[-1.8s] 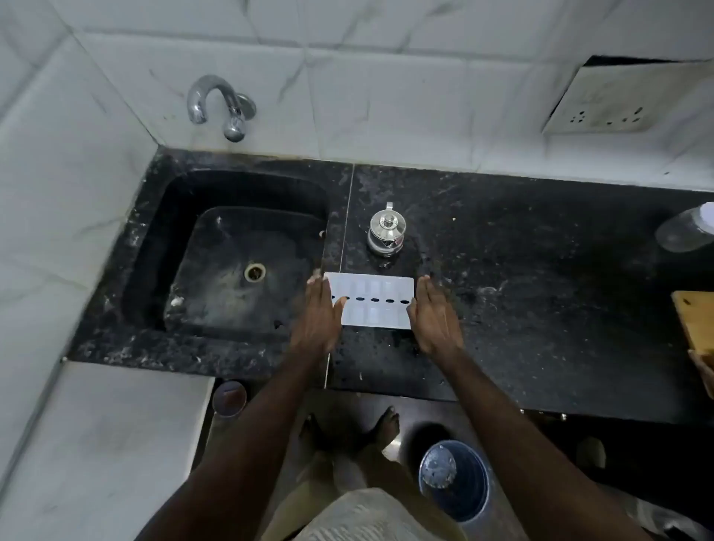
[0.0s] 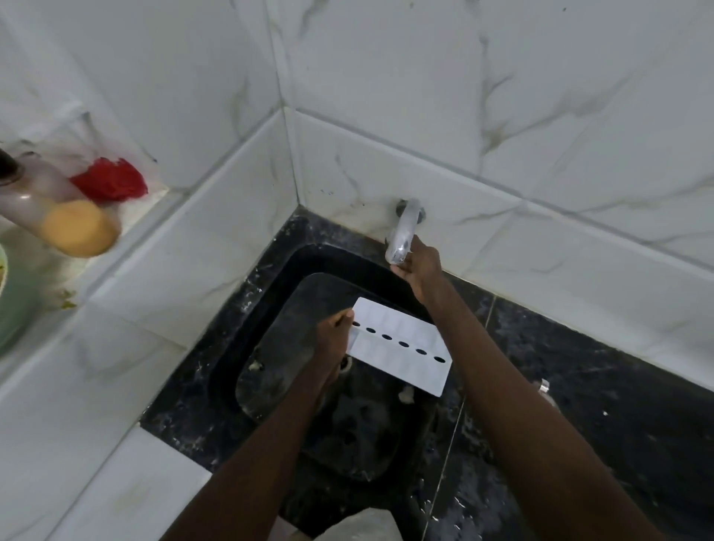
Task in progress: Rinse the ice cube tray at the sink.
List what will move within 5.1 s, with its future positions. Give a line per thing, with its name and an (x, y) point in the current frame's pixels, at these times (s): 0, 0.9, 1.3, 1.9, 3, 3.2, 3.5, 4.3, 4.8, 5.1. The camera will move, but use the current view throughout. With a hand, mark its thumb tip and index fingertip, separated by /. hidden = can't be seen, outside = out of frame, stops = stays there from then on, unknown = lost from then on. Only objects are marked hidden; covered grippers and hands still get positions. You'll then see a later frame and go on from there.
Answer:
white ice cube tray: (399, 345) (410, 345) (411, 344) (412, 340) (413, 334) (408, 337) (397, 358) (402, 351) (402, 350) (396, 352)
left hand: (350, 315)/(351, 316) (363, 314)/(365, 315) (363, 314)/(365, 314) (362, 312)/(364, 311) (366, 309)/(366, 306) (360, 310)/(361, 311) (350, 335)/(352, 337) (355, 323)/(358, 324) (355, 323)/(359, 327) (355, 326)/(359, 336)
right hand: (404, 239)/(395, 249) (396, 239)/(396, 249) (397, 243)/(401, 250) (405, 237)/(399, 251) (403, 235)/(400, 248) (402, 254)/(402, 272) (397, 331)/(390, 322) (366, 330)/(371, 319) (361, 331)/(360, 328) (372, 336)/(374, 329)

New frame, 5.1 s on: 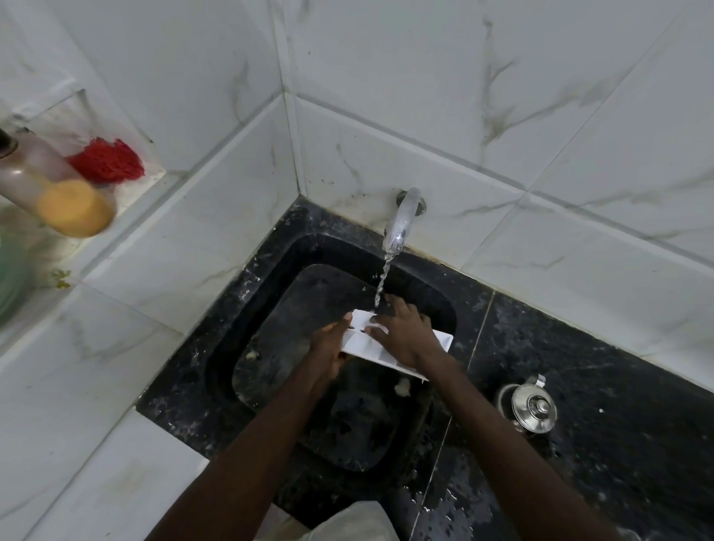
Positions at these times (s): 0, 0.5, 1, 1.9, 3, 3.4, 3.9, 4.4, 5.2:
white ice cube tray: (393, 344) (398, 331) (390, 335) (390, 322) (369, 323) (368, 321) (365, 321) (368, 314) (356, 316)
left hand: (352, 317)/(356, 327) (352, 303)/(354, 309) (345, 302)/(348, 308) (346, 300)/(350, 308) (325, 295)/(327, 303) (322, 291)/(326, 301) (315, 295)/(320, 303) (321, 285)/(323, 293) (302, 287)/(308, 303)
right hand: (369, 327)/(370, 320) (364, 320)/(368, 311) (372, 317)/(370, 315) (375, 316)/(383, 308) (376, 325)/(380, 317) (374, 320)/(380, 316) (387, 321)/(393, 310) (383, 321)/(394, 309) (380, 327)/(390, 318)

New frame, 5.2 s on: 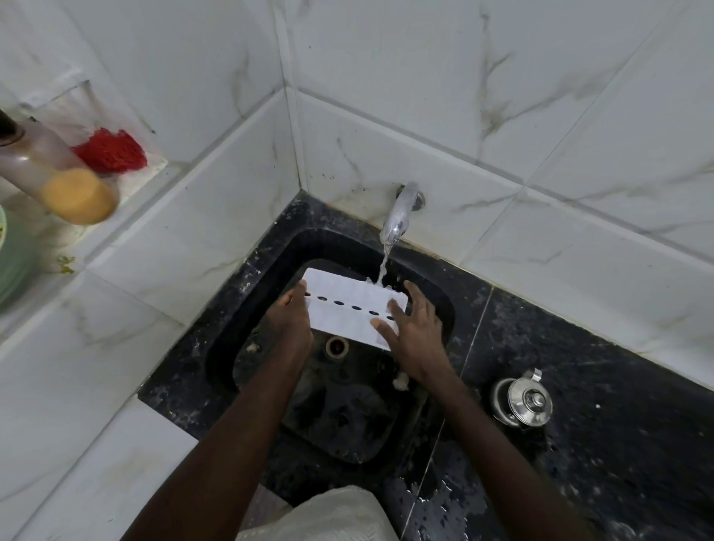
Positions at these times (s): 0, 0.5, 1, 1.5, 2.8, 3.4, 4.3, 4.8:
white ice cube tray: (355, 308) (349, 319) (336, 317) (328, 296) (346, 313) (362, 320) (360, 306) (353, 304)
left hand: (302, 279)/(308, 295) (313, 295)/(313, 303) (323, 302)/(319, 304) (314, 290)/(296, 284) (333, 296)/(316, 285) (345, 300)/(334, 280) (341, 288)/(323, 274) (334, 290)/(315, 277)
right hand: (378, 318)/(388, 311) (390, 318)/(395, 306) (376, 333)/(378, 337) (361, 342)/(380, 310) (363, 317)/(371, 282) (361, 296)/(373, 266) (354, 308)/(355, 282) (353, 319)/(356, 291)

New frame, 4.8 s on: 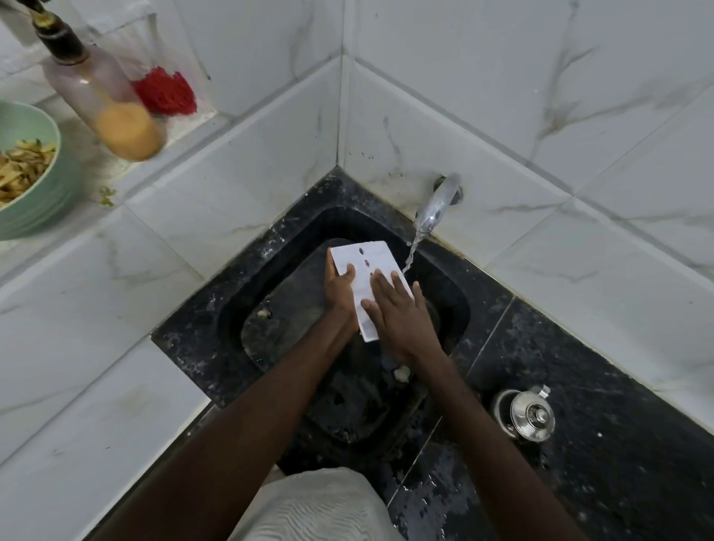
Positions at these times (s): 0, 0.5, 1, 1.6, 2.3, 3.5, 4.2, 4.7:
white ice cube tray: (371, 288) (363, 281) (365, 288) (346, 290) (344, 337) (386, 338) (394, 333) (398, 330)
left hand: (355, 271)/(337, 255) (345, 263)/(325, 249) (348, 274)/(332, 261) (298, 272)/(291, 280) (335, 294)/(332, 305) (373, 319)/(371, 306) (382, 313)/(378, 300) (383, 311)/(374, 297)
right hand: (371, 302)/(377, 275) (362, 290)/(369, 263) (360, 299)/(370, 271) (378, 316)/(389, 302) (389, 309)/(380, 306) (373, 295)/(379, 287) (385, 288)/(384, 285) (398, 285)/(395, 280)

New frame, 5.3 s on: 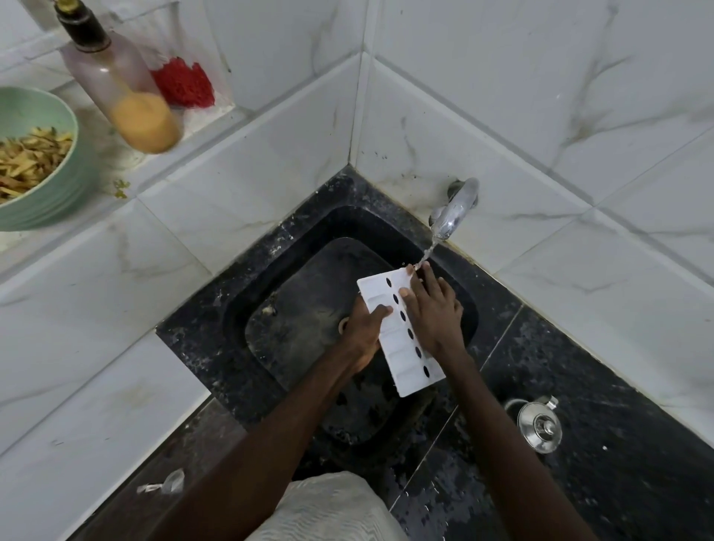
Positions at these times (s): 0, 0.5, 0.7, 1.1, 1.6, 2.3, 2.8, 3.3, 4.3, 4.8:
white ice cube tray: (405, 329) (394, 319) (393, 322) (401, 323) (392, 317) (389, 306) (385, 302) (383, 299) (371, 289) (361, 285)
left hand: (392, 311)/(385, 293) (384, 302)/(375, 284) (381, 307)/(376, 288) (390, 307)/(384, 288) (377, 303)/(370, 285) (378, 294)/(366, 278) (375, 292)/(361, 276) (373, 291)/(357, 276) (359, 282)/(348, 272) (351, 278)/(340, 268)
right hand: (407, 289)/(414, 267) (394, 297)/(401, 276) (397, 296)/(398, 286) (400, 294)/(400, 288) (392, 299)/(390, 291) (400, 304)/(396, 295) (404, 307)/(405, 298) (398, 311)/(396, 303) (393, 304)/(398, 295) (398, 310)/(394, 303)

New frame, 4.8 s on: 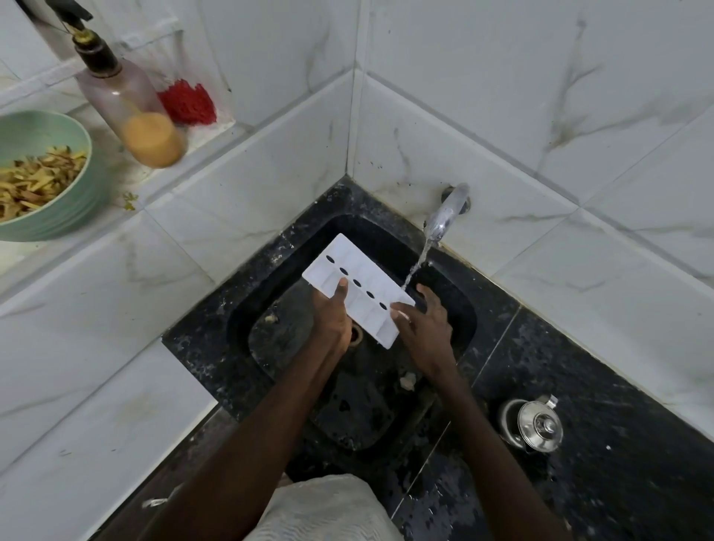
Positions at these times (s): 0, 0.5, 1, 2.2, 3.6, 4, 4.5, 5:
white ice cube tray: (359, 289) (365, 292) (353, 297) (365, 297) (374, 302) (364, 293) (389, 323) (372, 328)
left hand: (349, 283)/(338, 273) (357, 284)/(342, 274) (342, 288)/(322, 285) (353, 290)/(346, 281) (355, 287)/(357, 286) (349, 284)/(353, 283) (369, 301)/(378, 299) (355, 304)/(362, 307)
right hand: (396, 312)/(392, 306) (409, 318)/(409, 315) (403, 324)/(411, 306) (395, 315)/(414, 299) (395, 338)/(395, 310) (400, 318)/(413, 295) (382, 291)/(399, 266) (366, 326)/(371, 297)

